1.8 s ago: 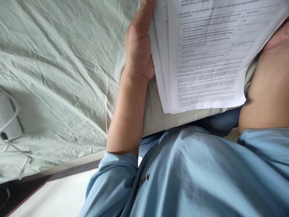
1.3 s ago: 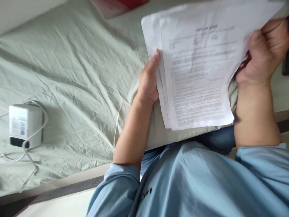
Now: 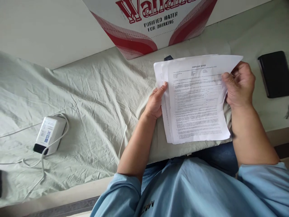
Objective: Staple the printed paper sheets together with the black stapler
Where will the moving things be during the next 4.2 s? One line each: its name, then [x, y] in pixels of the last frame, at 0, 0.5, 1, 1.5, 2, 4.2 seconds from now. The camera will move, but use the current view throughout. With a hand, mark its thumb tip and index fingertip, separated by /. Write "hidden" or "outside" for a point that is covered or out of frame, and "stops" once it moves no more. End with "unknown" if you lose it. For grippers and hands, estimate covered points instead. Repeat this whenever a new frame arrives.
stack of printed paper sheets: [195, 99] [200, 95] [195, 101] [192, 99] [193, 100] [224, 96]
left hand: [161, 74]/[172, 78] [153, 74]/[169, 76] [162, 76]/[172, 78] [161, 77]/[172, 81] [164, 79]/[174, 83] [177, 91]/[170, 99]
right hand: [223, 77]/[227, 68] [228, 72]/[231, 69] [218, 79]/[219, 76] [221, 76]/[223, 78] [224, 75]/[226, 77] [233, 114]/[241, 103]

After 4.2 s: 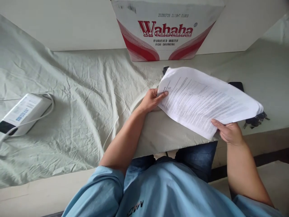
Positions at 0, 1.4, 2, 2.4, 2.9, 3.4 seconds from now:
stack of printed paper sheets: [203, 104] [206, 107] [211, 109] [199, 109] [178, 110] [174, 104]
black stapler: [166, 71] [169, 77] [167, 77] [168, 71] stops
left hand: [170, 93]/[163, 101] [162, 98]/[175, 83] [167, 94]/[170, 82] unknown
right hand: [209, 119]/[216, 113] [209, 125]/[211, 123] [209, 132]/[212, 126] [195, 137]/[198, 127] [215, 95]/[212, 85] [195, 89]/[198, 82]

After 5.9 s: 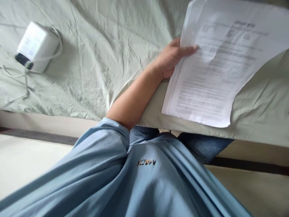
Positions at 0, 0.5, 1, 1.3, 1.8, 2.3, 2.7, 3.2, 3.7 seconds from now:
stack of printed paper sheets: [217, 65] [217, 63] [217, 65] [213, 77] [216, 75] [225, 74] [218, 76] [217, 75] [224, 71]
left hand: [198, 40]/[202, 30] [199, 43]/[201, 40] [200, 31]/[196, 36] [194, 22]/[195, 38] [192, 24]/[194, 42] [191, 18]/[197, 31] [189, 19]/[200, 31] [194, 24]/[197, 36] [193, 24]/[196, 38]

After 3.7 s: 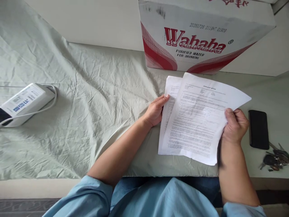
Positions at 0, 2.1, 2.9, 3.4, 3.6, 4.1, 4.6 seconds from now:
stack of printed paper sheets: [198, 119] [192, 116] [240, 121] [231, 139] [223, 128] [218, 132] [221, 132]
left hand: [171, 94]/[174, 97] [172, 95]/[173, 94] [173, 107]/[174, 93] [181, 120]/[173, 116] [184, 113]/[174, 118] [174, 105]/[176, 101] [173, 105]/[187, 89]
right hand: [227, 108]/[226, 111] [210, 201]/[203, 209] [232, 154]/[251, 139] [223, 153]/[228, 143] [224, 154]/[226, 140] [221, 160]/[221, 151] [218, 156]/[218, 149]

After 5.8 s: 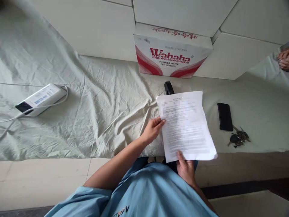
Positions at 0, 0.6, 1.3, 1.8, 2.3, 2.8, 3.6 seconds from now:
stack of printed paper sheets: [186, 127] [172, 126] [179, 128] [177, 126] [176, 125] [174, 125] [181, 130]
left hand: [168, 119]/[171, 122] [161, 115]/[160, 113] [153, 105]/[162, 110] [154, 107]/[163, 112] [156, 117]/[161, 115] [156, 110]/[163, 114] [157, 109]/[163, 114]
right hand: [178, 152]/[177, 146] [189, 119]/[191, 119] [199, 119]/[198, 118] [196, 117]/[195, 116] [194, 116]/[195, 115] [192, 116]/[193, 114] [202, 122]/[203, 120]

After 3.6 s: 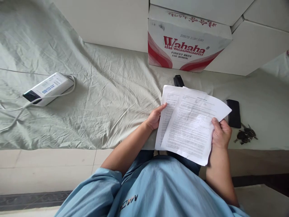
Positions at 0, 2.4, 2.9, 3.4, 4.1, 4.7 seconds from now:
stack of printed paper sheets: [191, 125] hidden [210, 120] [208, 121] [209, 120] [208, 115]

